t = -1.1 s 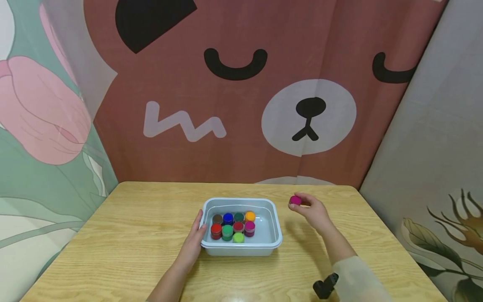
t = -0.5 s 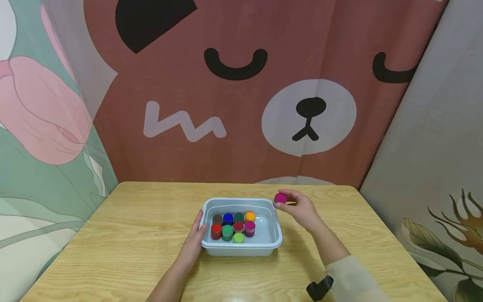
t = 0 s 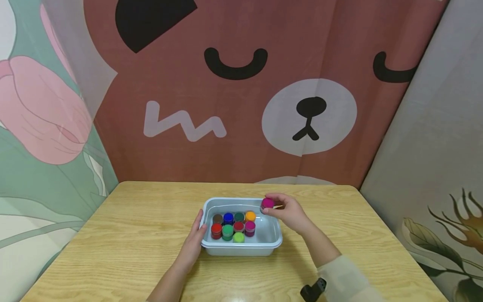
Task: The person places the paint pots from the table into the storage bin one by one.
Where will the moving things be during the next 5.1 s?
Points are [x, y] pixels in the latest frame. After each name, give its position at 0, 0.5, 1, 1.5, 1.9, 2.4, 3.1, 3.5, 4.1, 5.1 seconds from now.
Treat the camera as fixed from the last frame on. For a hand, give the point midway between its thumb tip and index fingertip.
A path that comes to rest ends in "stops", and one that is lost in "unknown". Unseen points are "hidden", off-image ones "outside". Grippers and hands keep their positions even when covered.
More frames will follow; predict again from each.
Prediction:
magenta paint pot: [267, 205] [257, 213] [251, 221] [251, 226] [250, 228] [249, 229] [250, 230] [249, 231] [245, 232] [243, 237]
right hand: [266, 204] [255, 213] [250, 223] [249, 229] [248, 231] [248, 231] [249, 233] [248, 234] [243, 234] [241, 234]

